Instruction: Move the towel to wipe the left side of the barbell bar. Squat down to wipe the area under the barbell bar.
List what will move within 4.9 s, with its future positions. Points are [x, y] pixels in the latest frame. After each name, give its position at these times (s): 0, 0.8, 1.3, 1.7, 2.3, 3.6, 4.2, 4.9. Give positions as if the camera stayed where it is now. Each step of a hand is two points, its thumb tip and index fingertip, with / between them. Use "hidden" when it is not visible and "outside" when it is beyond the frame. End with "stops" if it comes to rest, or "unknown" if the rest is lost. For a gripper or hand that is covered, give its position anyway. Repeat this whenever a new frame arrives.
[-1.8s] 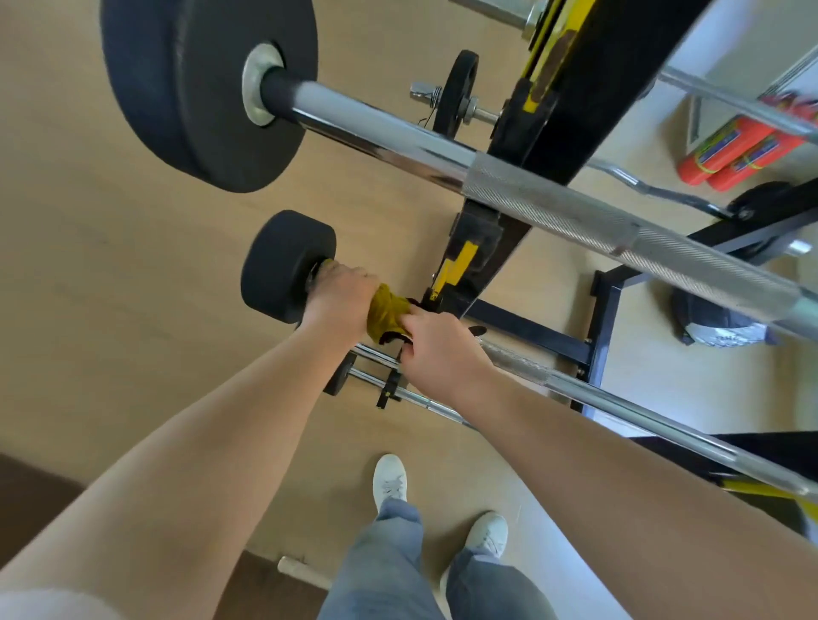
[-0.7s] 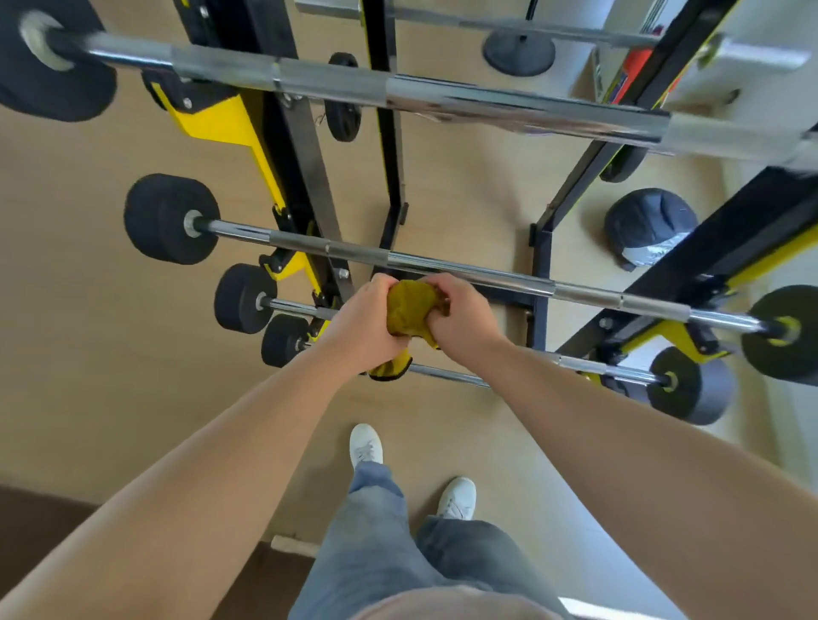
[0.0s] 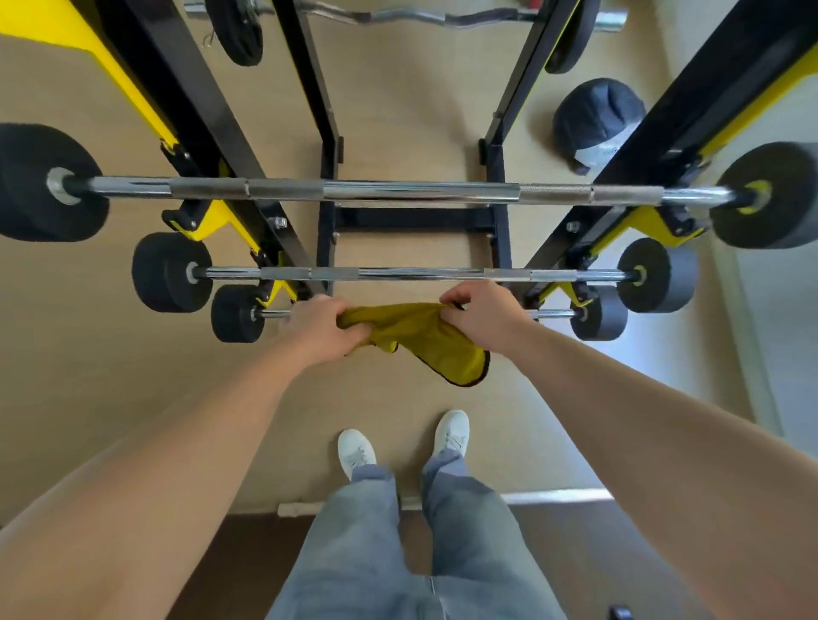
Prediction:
yellow towel with black edging: [421, 334] [387, 334] [418, 317] [409, 343] [417, 280] [428, 271] [341, 270] [365, 271]
left hand: [375, 324]/[360, 323] [332, 326]/[323, 350] [389, 333]/[387, 323] [363, 352]/[359, 337] [386, 266]/[383, 264] [423, 276]/[422, 260] [333, 271]/[323, 267] [361, 286]/[347, 281]
right hand: [441, 305]/[436, 294] [402, 293]/[381, 265] [452, 277]/[441, 248] [449, 339]/[448, 314] [461, 257]/[465, 248] [437, 273]/[437, 272] [351, 274]/[355, 269] [377, 272]/[381, 269]

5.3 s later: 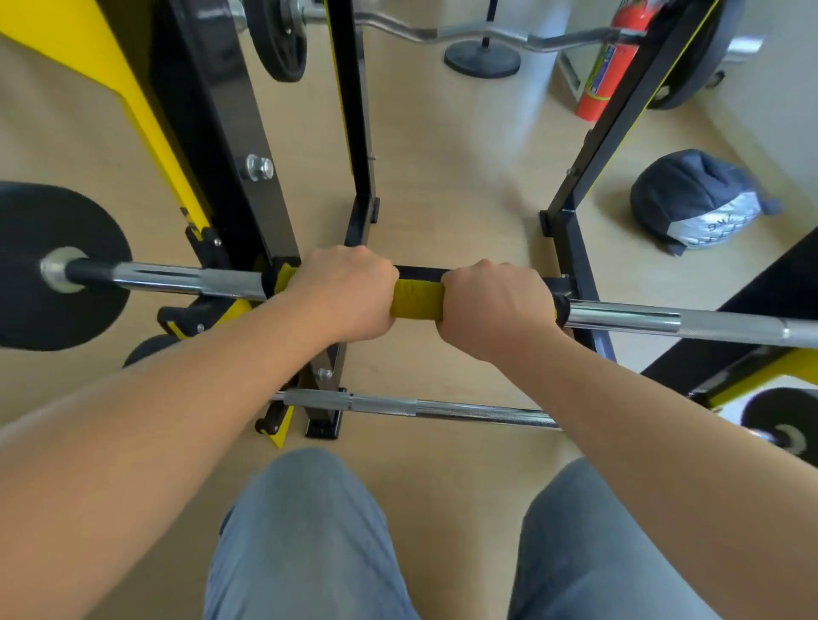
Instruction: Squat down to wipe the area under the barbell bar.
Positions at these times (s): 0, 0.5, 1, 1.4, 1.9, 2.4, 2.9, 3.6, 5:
yellow towel with black edging: [417, 299] [417, 299] [420, 299] [417, 296] [397, 298] [324, 291] [315, 286] [319, 287] [667, 319]
left hand: [399, 304]/[377, 302] [396, 295]/[379, 298] [400, 292]/[384, 295] [388, 296]/[375, 295] [343, 310]/[342, 266] [299, 298]/[301, 268] [303, 275]/[294, 282] [304, 274]/[299, 277] [640, 324]/[629, 297]
right hand: [447, 302]/[454, 300] [449, 306]/[454, 301] [450, 305]/[457, 299] [446, 306]/[453, 298] [447, 308]/[458, 303] [359, 295]/[359, 296] [345, 287]/[340, 282] [336, 297]/[336, 291] [673, 332]/[705, 320]

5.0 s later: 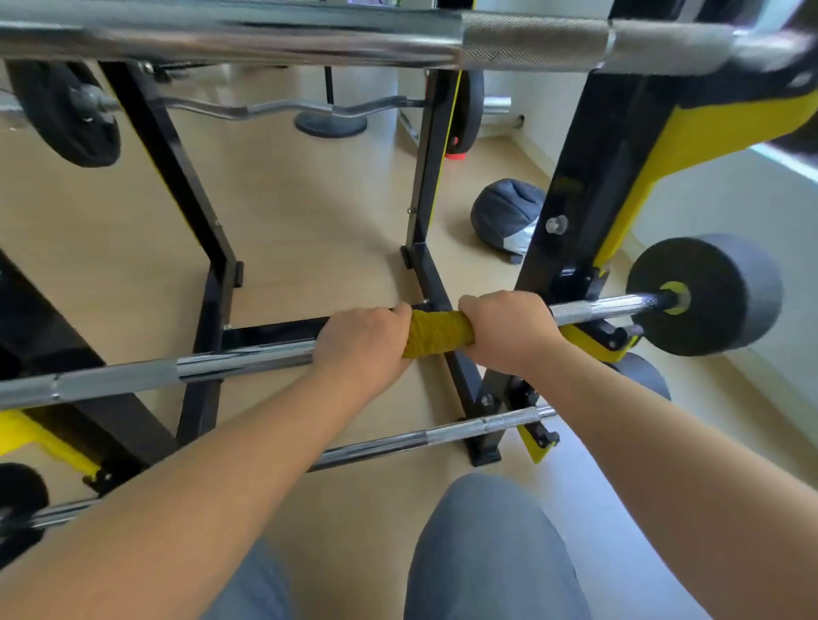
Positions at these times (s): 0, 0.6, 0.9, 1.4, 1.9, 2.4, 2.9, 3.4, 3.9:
yellow towel with black edging: [436, 331] [433, 335] [432, 333] [428, 334] [429, 336] [429, 334] [508, 320] [572, 311] [576, 314]
left hand: [411, 342]/[397, 320] [402, 338]/[398, 337] [400, 342]/[398, 342] [407, 335]/[397, 343] [405, 337]/[399, 344] [428, 332]/[403, 343] [489, 349]/[500, 300] [560, 320]/[535, 307] [545, 320]/[534, 311]
right hand: [447, 341]/[469, 325] [468, 340]/[476, 331] [451, 336]/[457, 330] [444, 369]/[450, 349] [454, 349]/[464, 342] [444, 324]/[450, 331] [543, 325]/[531, 305] [591, 320]/[588, 298] [600, 319]/[590, 299]

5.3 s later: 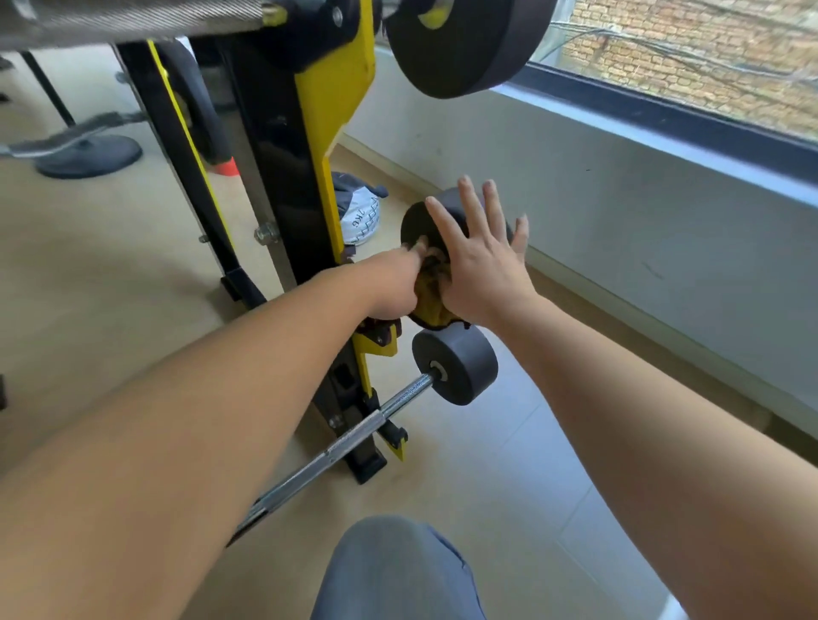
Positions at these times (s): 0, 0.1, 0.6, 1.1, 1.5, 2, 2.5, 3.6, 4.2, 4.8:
yellow towel with black edging: [428, 298] [434, 303] [431, 278] [446, 287] [427, 297] [437, 279] [399, 301] outside outside outside
left hand: [411, 287]/[429, 237] [420, 284]/[417, 238] [432, 245]/[419, 220] [433, 284]/[414, 275] [415, 282]/[404, 256] [439, 276]/[409, 269] [383, 283]/[391, 255] outside outside outside
right hand: [449, 272]/[430, 203] [445, 277]/[435, 203] [444, 274]/[439, 201] [480, 278]/[447, 199] [479, 275]/[444, 199] [473, 277]/[440, 203] [465, 278]/[436, 199] outside/[1, 493] outside outside

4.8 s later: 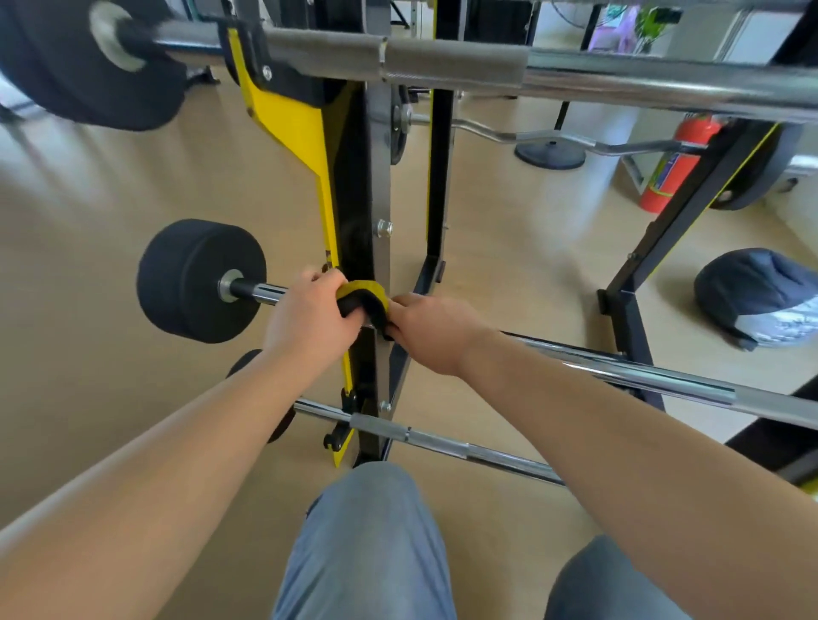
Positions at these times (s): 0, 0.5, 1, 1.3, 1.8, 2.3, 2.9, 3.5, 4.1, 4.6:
yellow towel with black edging: [364, 300] [411, 322] [505, 345] [437, 319] [285, 282] [299, 298] [322, 304] [310, 302] [353, 304] [366, 306]
left hand: [367, 304]/[349, 287] [408, 333]/[401, 297] [489, 361]/[496, 318] [412, 318]/[440, 290] [239, 264]/[239, 252] [266, 278]/[279, 292] [313, 311]/[301, 304] [289, 302]/[288, 300] [327, 299]/[328, 297] [351, 313]/[357, 287]
right hand: [388, 323]/[388, 313] [443, 345]/[427, 313] [542, 367]/[536, 332] [472, 342]/[472, 337] [350, 305]/[323, 278] [329, 324]/[342, 306] [335, 324]/[332, 295] [336, 321]/[328, 295] [364, 316]/[359, 309] [376, 324]/[375, 315]

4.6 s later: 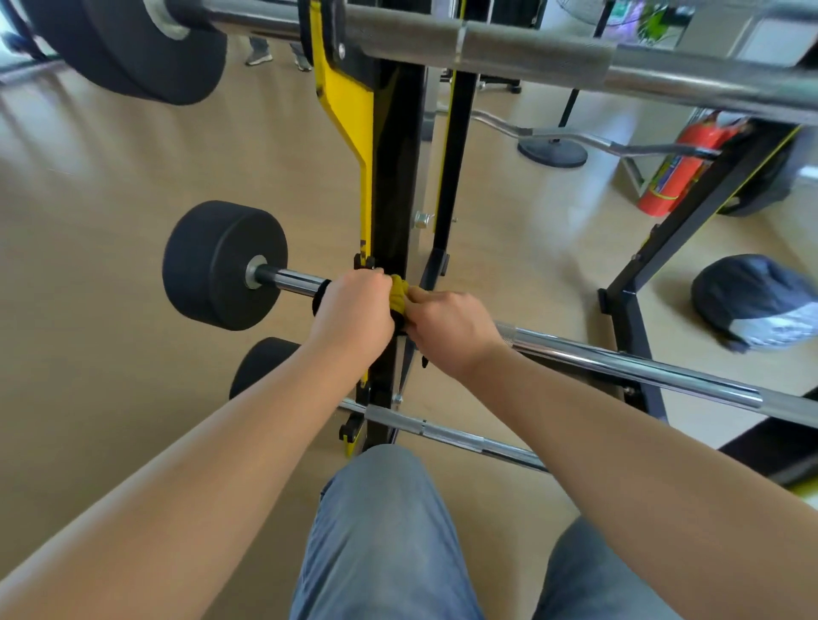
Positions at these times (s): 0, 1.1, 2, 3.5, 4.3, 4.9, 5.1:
yellow towel with black edging: [397, 298] [730, 383] [611, 456] [459, 440] [454, 433] [482, 446] [483, 447]
left hand: [382, 305]/[387, 279] [728, 373]/[719, 365] [572, 445]/[592, 432] [454, 452]/[454, 432] [450, 431]/[446, 430] [469, 447]/[465, 447] [469, 464]/[458, 456]
right hand: [408, 316]/[406, 307] [744, 407]/[734, 389] [664, 481]/[647, 460] [479, 445]/[478, 443] [464, 444]/[469, 446] [507, 455]/[507, 456] [506, 454]/[506, 456]

